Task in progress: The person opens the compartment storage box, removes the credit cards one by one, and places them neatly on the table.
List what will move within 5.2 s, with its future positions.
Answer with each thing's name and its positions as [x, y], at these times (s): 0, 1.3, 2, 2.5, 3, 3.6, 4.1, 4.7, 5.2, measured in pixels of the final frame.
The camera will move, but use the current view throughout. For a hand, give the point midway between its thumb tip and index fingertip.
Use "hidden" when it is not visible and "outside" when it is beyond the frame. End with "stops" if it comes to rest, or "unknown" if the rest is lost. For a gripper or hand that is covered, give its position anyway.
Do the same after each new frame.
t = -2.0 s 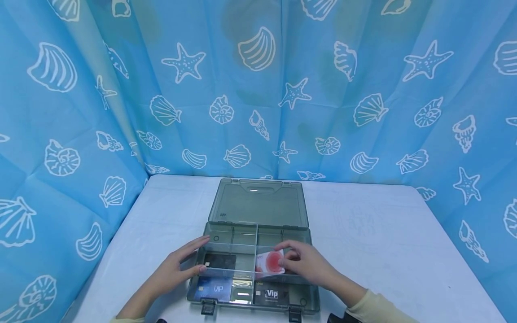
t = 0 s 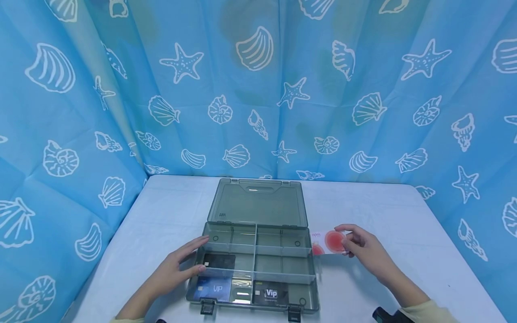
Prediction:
right hand: [338, 231] [343, 236] [342, 236] [343, 237] [344, 238] [331, 240] [318, 248] [306, 267] [302, 278]

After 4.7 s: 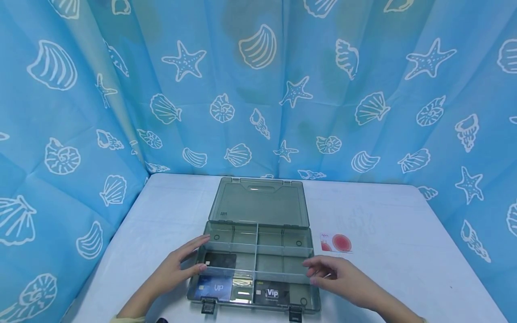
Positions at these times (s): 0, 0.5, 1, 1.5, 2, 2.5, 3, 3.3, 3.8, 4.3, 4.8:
black card with bold white Vip lettering: [272, 293] [272, 293] [272, 293] [272, 293] [272, 293] [272, 293] [270, 291] [267, 290] [263, 287] stops
right hand: [308, 267] [304, 278] [299, 281] [294, 283] [290, 284] [291, 282] [289, 277] [285, 273] [279, 265] [270, 271] [267, 275]

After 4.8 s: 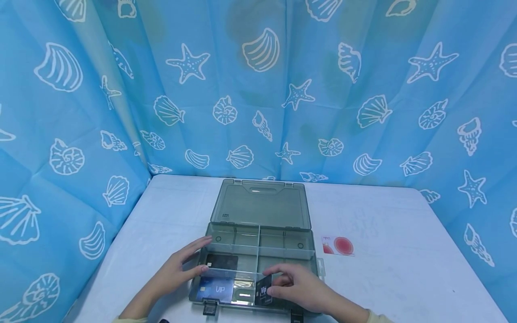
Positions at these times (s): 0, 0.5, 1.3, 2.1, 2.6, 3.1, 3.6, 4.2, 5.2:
black card with bold white Vip lettering: [264, 290] [267, 291] [276, 290] [301, 276] [322, 267] [340, 260] [360, 254] [374, 249] [374, 248]
right hand: [269, 277] [272, 278] [285, 276] [310, 261] [330, 254] [349, 248] [368, 243] [382, 238] [376, 239]

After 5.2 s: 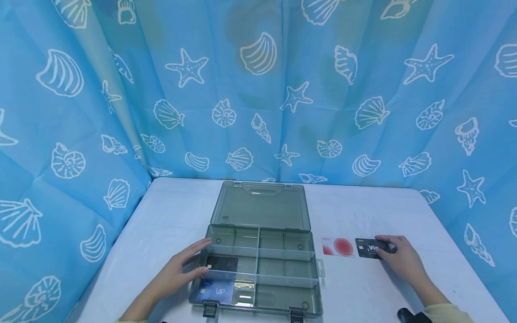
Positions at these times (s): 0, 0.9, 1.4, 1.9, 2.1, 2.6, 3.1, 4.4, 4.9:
right hand: [376, 240] [377, 241] [376, 242] [360, 245] [352, 247] [337, 253] [323, 256] [287, 253] [270, 252]

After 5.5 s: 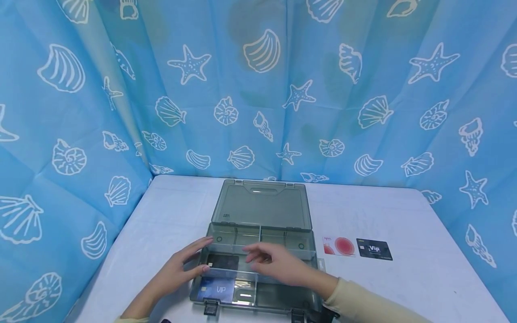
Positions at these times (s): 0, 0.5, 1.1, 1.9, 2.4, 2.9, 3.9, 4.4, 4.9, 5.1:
plain black card with chip: [223, 265] [223, 265] [220, 263] [221, 262] [219, 260] [215, 257] [214, 257] [217, 257] [221, 259] [224, 259]
right hand: [250, 254] [243, 251] [236, 256] [237, 254] [234, 249] [230, 245] [221, 249] [225, 251] [230, 249] [233, 248]

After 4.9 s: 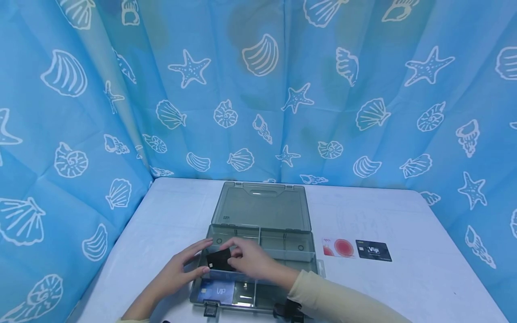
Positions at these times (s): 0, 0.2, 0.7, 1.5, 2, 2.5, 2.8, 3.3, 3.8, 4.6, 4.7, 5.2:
plain black card with chip: [221, 260] [223, 260] [233, 260] [247, 258] [264, 254] [280, 252] [293, 253] [311, 257] [332, 259] [346, 269] stops
right hand: [230, 250] [233, 250] [243, 248] [258, 246] [276, 242] [292, 240] [304, 241] [322, 245] [340, 247] [355, 257] [355, 258] [351, 261]

